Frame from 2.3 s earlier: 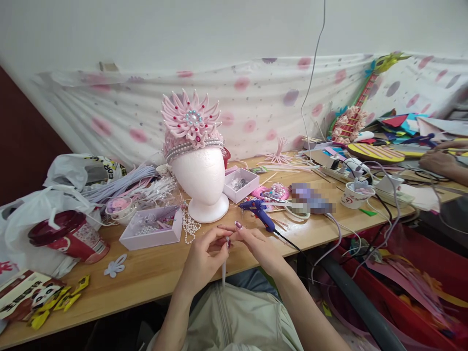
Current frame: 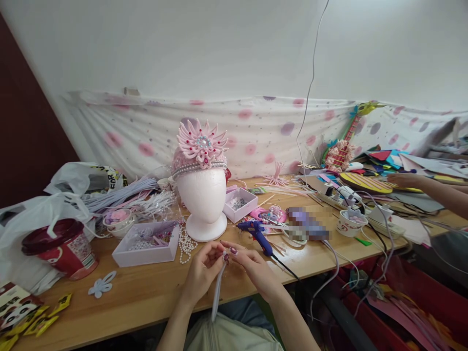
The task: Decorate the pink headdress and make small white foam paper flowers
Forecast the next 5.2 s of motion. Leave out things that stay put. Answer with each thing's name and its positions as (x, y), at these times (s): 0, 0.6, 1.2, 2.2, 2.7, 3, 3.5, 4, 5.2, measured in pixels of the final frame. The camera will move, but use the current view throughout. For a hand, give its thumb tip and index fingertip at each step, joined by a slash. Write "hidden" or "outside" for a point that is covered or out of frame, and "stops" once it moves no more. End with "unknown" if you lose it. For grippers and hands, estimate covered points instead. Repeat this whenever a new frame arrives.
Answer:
white strip with petal loops: (223, 263) (224, 261) (229, 256) (233, 267) (222, 258) (223, 259) (224, 263) (226, 260) (229, 272)
left hand: (227, 255)/(225, 254) (230, 249)/(231, 248) (234, 254)/(230, 243) (239, 261)/(225, 243) (226, 249)/(216, 241) (227, 250)/(226, 250) (226, 253)/(227, 256) (227, 254)/(226, 256) (230, 263)/(230, 274)
right hand: (231, 251)/(225, 261) (230, 251)/(230, 255) (234, 247)/(233, 249) (241, 246)/(235, 254) (223, 267)/(229, 263) (226, 264)/(229, 263) (236, 251)/(235, 258) (233, 249)/(235, 254) (232, 267)/(240, 271)

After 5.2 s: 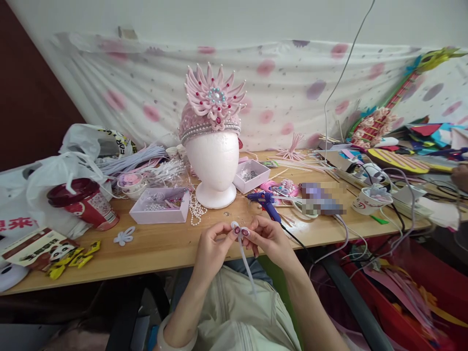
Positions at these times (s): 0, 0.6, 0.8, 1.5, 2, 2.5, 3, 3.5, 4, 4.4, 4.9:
white strip with petal loops: (239, 236) (244, 246) (238, 237) (243, 236) (242, 234) (246, 244) (248, 242) (247, 244) (246, 243) (241, 237) (242, 243)
left hand: (241, 229)/(240, 238) (247, 241)/(244, 246) (244, 232)/(242, 233) (249, 230)/(242, 230) (245, 230)/(241, 226) (251, 240)/(250, 247) (252, 238)/(252, 241) (250, 242)/(252, 246) (247, 240)/(249, 244) (245, 233)/(244, 240) (246, 244)/(247, 248)
right hand: (243, 232)/(249, 236) (253, 217)/(260, 229) (253, 219)/(256, 235) (248, 222)/(250, 241) (247, 225)/(252, 243) (255, 242)/(250, 247) (269, 246)/(254, 237) (252, 235)/(256, 245) (249, 232)/(258, 244) (251, 228)/(249, 231) (250, 239)/(247, 240)

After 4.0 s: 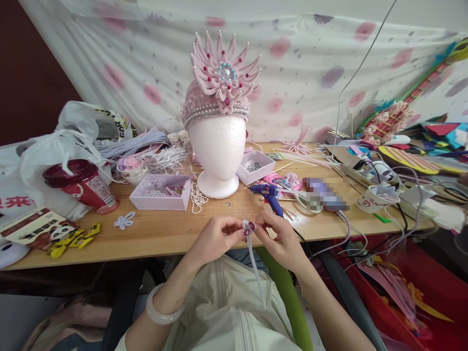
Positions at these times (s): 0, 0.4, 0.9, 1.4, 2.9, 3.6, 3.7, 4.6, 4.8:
white strip with petal loops: (248, 234) (243, 228) (245, 234) (250, 239) (247, 229) (244, 219) (239, 221) (241, 223) (244, 228)
left hand: (249, 231)/(251, 235) (248, 224)/(246, 232) (249, 236)/(250, 240) (254, 242)/(253, 245) (249, 226)/(252, 235) (236, 221)/(238, 229) (240, 221)/(240, 229) (243, 221)/(242, 233) (248, 226)/(245, 237)
right hand: (253, 223)/(260, 235) (254, 220)/(252, 222) (253, 231)/(250, 231) (260, 245)/(260, 243) (257, 223)/(250, 225) (237, 218)/(249, 224) (242, 215)/(244, 219) (249, 213)/(247, 224) (248, 216)/(253, 230)

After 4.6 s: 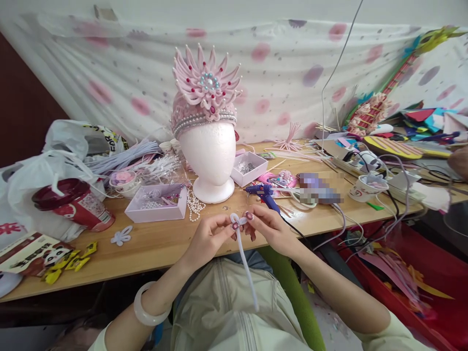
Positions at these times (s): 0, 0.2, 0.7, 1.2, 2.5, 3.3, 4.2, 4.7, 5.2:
left hand: (239, 224)/(239, 236) (244, 229)/(243, 240) (247, 226)/(246, 237) (244, 228)/(246, 233) (236, 226)/(244, 226) (237, 220)/(232, 219) (243, 228)/(238, 215) (238, 227)/(235, 218) (238, 233)/(241, 224)
right hand: (245, 216)/(244, 226) (244, 218)/(250, 232) (245, 218)/(253, 234) (262, 210)/(254, 231) (243, 220)/(251, 238) (240, 217)/(251, 230) (240, 213)/(248, 226) (243, 224)/(246, 230) (241, 229)/(245, 238)

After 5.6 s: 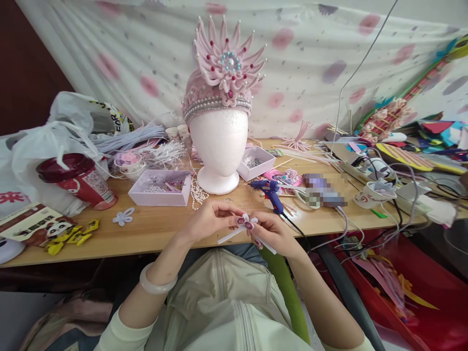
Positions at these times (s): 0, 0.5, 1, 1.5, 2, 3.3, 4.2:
white strip with petal loops: (247, 223) (247, 227) (247, 225) (246, 225) (245, 225) (243, 226) (223, 231)
left hand: (246, 223)/(248, 218) (250, 215)/(248, 219) (249, 214)/(251, 216) (241, 224)/(244, 220) (239, 224)/(240, 219) (235, 226)/(242, 234) (227, 230)/(222, 232)
right hand: (247, 225)/(250, 237) (245, 235)/(246, 240) (247, 228)/(249, 234) (249, 226)/(246, 235) (247, 227)/(242, 237) (245, 228)/(241, 241) (231, 234)/(233, 246)

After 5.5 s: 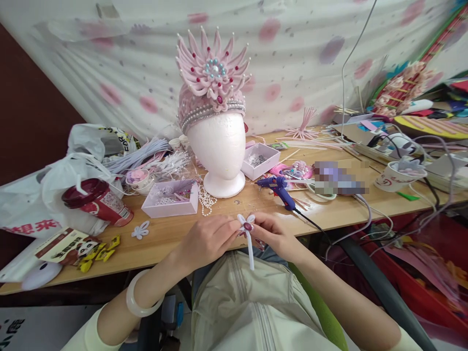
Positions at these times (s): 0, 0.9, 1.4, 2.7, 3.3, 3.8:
white strip with petal loops: (247, 228) (242, 225) (247, 229) (254, 232) (257, 230) (253, 235)
left hand: (238, 231)/(243, 228) (243, 229)/(236, 231) (250, 221)/(239, 237) (261, 214)/(253, 239) (255, 222)/(254, 239) (249, 234)/(248, 229)
right hand: (247, 226)/(247, 236) (242, 228)/(246, 238) (249, 226)/(253, 242) (256, 233)/(250, 246) (256, 221)/(258, 236) (252, 227)/(259, 242)

